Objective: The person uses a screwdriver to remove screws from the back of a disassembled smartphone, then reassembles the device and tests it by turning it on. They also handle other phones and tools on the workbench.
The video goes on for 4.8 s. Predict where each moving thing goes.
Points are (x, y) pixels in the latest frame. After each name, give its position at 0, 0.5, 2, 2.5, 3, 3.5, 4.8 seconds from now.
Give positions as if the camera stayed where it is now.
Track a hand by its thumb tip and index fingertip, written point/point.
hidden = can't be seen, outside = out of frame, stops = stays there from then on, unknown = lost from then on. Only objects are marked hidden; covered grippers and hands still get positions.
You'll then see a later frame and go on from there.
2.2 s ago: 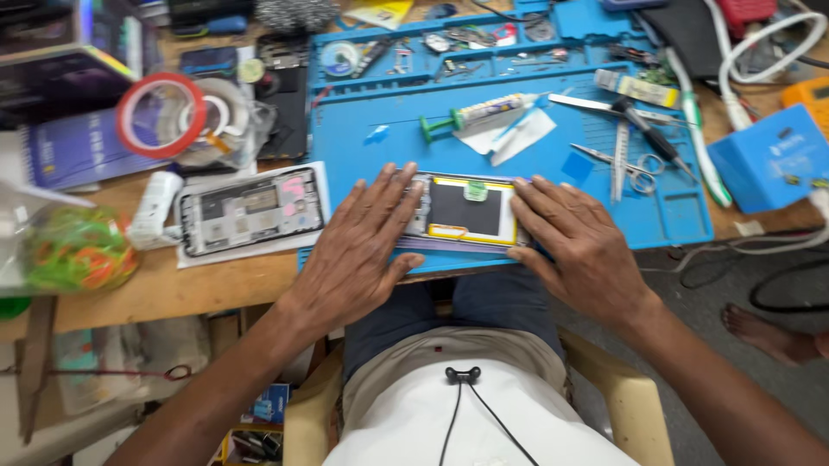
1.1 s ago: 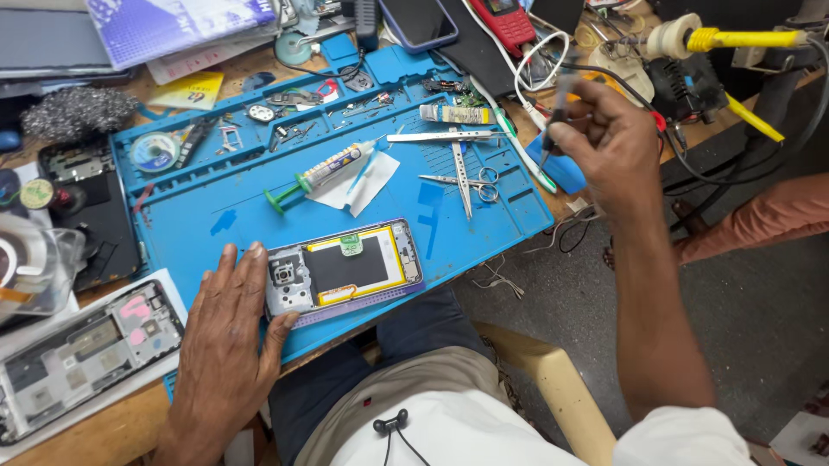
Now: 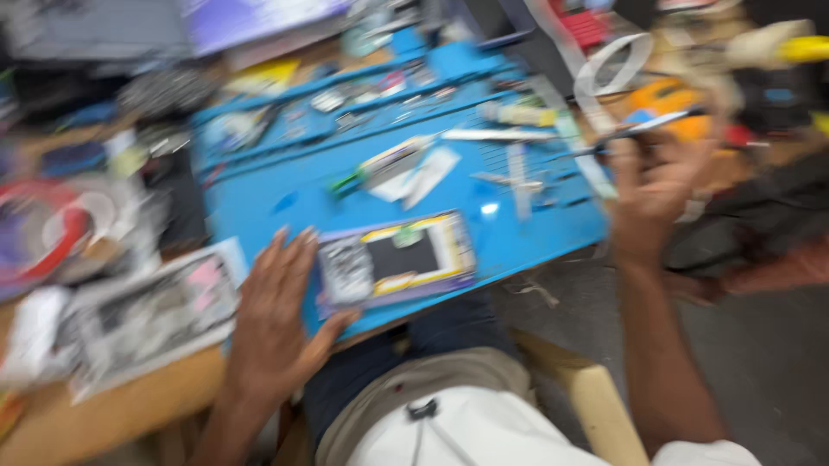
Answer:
black and silver precision screwdriver: (637, 129) (374, 168) (355, 203) (357, 198) (352, 203) (313, 205) (292, 222)
left hand: (356, 315)/(310, 238) (301, 270)/(291, 255) (330, 269)/(317, 240) (339, 278)/(326, 241) (346, 289)/(318, 237) (357, 311)/(309, 230) (341, 307)/(358, 263)
right hand: (621, 146)/(708, 111) (367, 181)/(404, 112) (354, 213)/(366, 162) (358, 209)/(373, 155) (356, 213)/(364, 162) (317, 227)/(302, 166) (305, 235)/(252, 202)

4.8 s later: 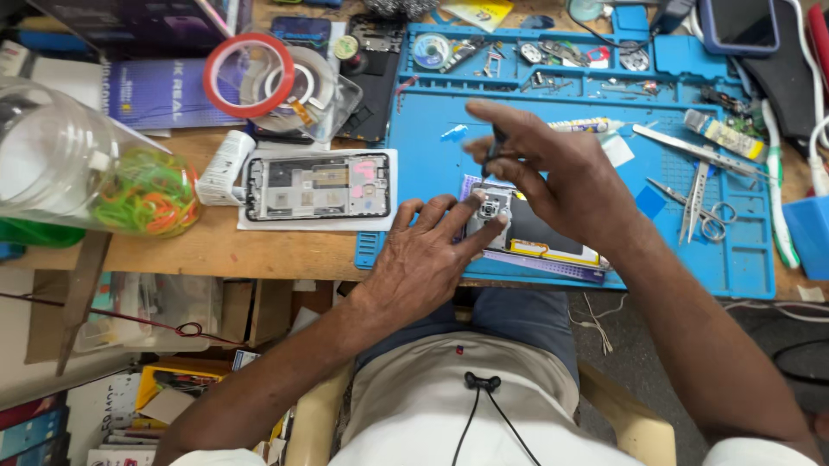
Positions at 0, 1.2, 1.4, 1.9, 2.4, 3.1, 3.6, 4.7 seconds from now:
black and silver precision screwdriver: (494, 149) outside outside outside (605, 174) (592, 175) (549, 169) (542, 153)
opened smartphone with yellow-edged battery: (540, 227) (498, 232) (493, 233) (520, 232) (541, 225) (538, 225) stops
left hand: (464, 253)/(502, 218) (435, 274)/(445, 222) (430, 277)/(440, 221) (464, 274)/(472, 213) (489, 271)/(493, 212) (491, 273)/(494, 213) (491, 274)/(494, 212) (480, 265)/(492, 205)
right hand: (484, 168)/(468, 116) (824, 238)/outside (809, 226)/outside outside (585, 177)/(650, 141) (567, 182)/(623, 147) (522, 180)/(551, 125) (512, 175)/(529, 114)

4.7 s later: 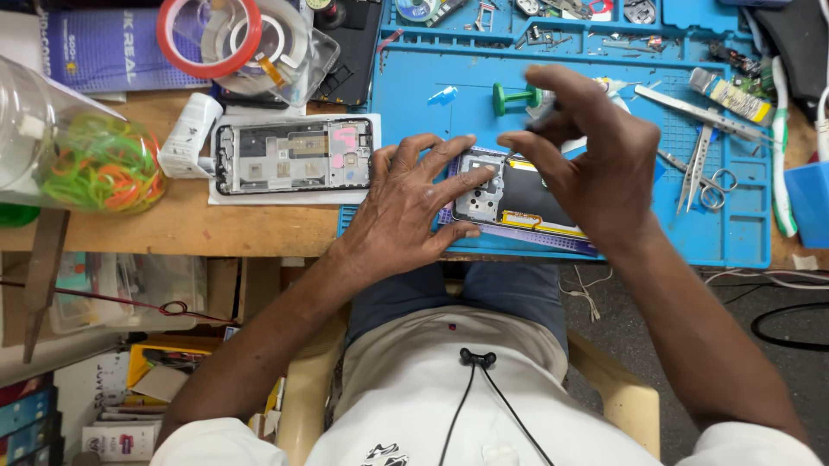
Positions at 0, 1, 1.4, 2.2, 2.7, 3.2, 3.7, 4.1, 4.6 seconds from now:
black and silver precision screwdriver: (541, 116) outside outside (665, 187) (589, 171) (585, 156) (593, 149) (614, 168) (568, 160)
left hand: (474, 236)/(487, 174) (453, 237)/(473, 194) (454, 236)/(463, 183) (467, 214)/(469, 177) (476, 216)/(479, 174) (475, 221)/(478, 177) (495, 195)/(494, 179) (462, 139)/(472, 178) (442, 129)/(462, 177)
right hand: (509, 141)/(528, 73) outside (821, 195)/outside (641, 186)/(768, 157) (563, 177)/(650, 135) (559, 158)/(638, 119) (559, 152)/(655, 109) (574, 164)/(718, 139) (531, 168)/(657, 127)

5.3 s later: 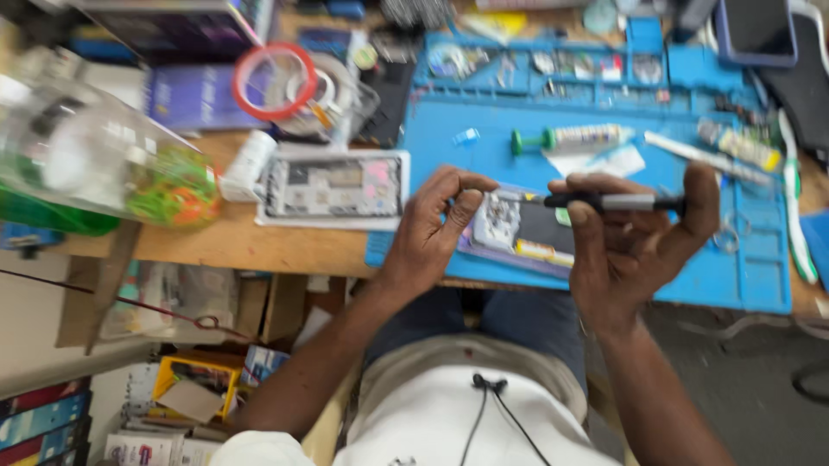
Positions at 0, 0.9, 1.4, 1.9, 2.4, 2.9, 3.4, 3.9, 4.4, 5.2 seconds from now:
black and silver precision screwdriver: (602, 201) (583, 201) (587, 189) (589, 184) (579, 171) (577, 172) (583, 176) (582, 176) (581, 177) (546, 198)
left hand: (479, 195)/(489, 191) (494, 253)/(500, 224) (495, 256)/(500, 226) (495, 257)/(499, 225) (494, 258)/(497, 224) (493, 259)/(497, 225) (493, 259)/(497, 225) (493, 260)/(497, 226) (493, 260)/(499, 226) (475, 258)/(478, 176)
right hand: (574, 202)/(686, 174) (561, 205)/(634, 170) (566, 193)/(643, 151) (565, 185)/(641, 140) (551, 167)/(618, 123) (550, 169)/(616, 125) (556, 173)/(626, 127) (556, 170)/(625, 127) (555, 173)/(623, 129) (528, 212)/(551, 162)

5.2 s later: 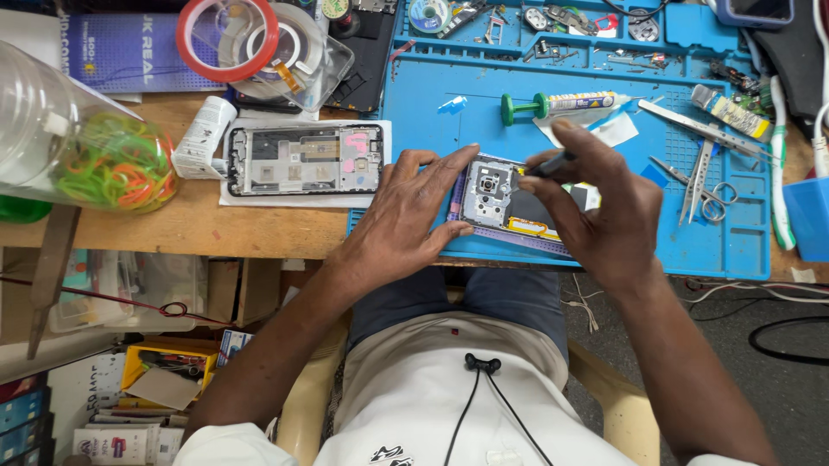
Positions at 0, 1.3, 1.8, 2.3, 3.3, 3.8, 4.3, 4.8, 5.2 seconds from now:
black and silver precision screwdriver: (549, 166) (555, 170) (553, 166) (603, 135) (547, 163) stops
left hand: (468, 232)/(473, 142) (479, 228)/(492, 183) (481, 225)/(491, 186) (480, 229)/(489, 188) (462, 232)/(463, 194) (466, 232)/(466, 193) (466, 231)/(466, 194) (471, 236)/(474, 172) (469, 228)/(475, 197)
right hand: (528, 181)/(559, 125) (530, 180)/(567, 122) (536, 194)/(558, 142) (562, 151)/(627, 77) (522, 169)/(585, 109) (517, 171)/(576, 112) (518, 169)/(579, 112) (519, 172)/(582, 116) (519, 175)/(580, 120)

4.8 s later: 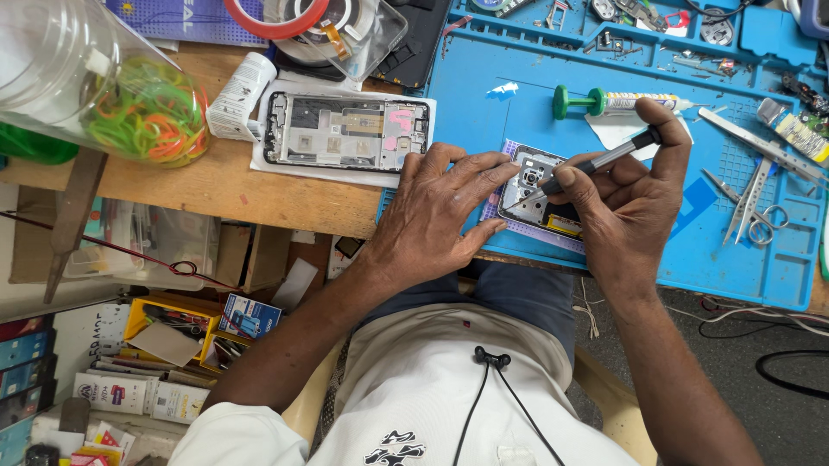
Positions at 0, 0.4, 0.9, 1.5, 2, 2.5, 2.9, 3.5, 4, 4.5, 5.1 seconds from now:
black and silver precision screwdriver: (588, 167) (587, 169) (599, 182) (608, 186) (603, 186) (602, 186) (598, 197) (522, 197) (516, 205) hidden hidden
opened smartphone with yellow-edged battery: (570, 202) (569, 204) (571, 202) (571, 202) (571, 202) (571, 202) (573, 198) (583, 199) (587, 201) (587, 200) (595, 192)
left hand: (499, 233)/(512, 166) (499, 224)/(510, 193) (493, 225)/(495, 210) (506, 221)/(504, 209) (503, 222)/(496, 209) (503, 221)/(496, 208) (499, 230)/(506, 183) (501, 232)/(510, 176) (507, 232)/(522, 154) stops
right hand: (560, 171)/(637, 119) (558, 175)/(636, 122) (571, 185)/(658, 144) (568, 191)/(668, 147) (568, 193)/(663, 150) (566, 193)/(663, 150) (563, 203)/(652, 165) (525, 212)/(519, 167) (523, 216)/(521, 187) (526, 192)/(546, 144) (519, 218)/(523, 176)

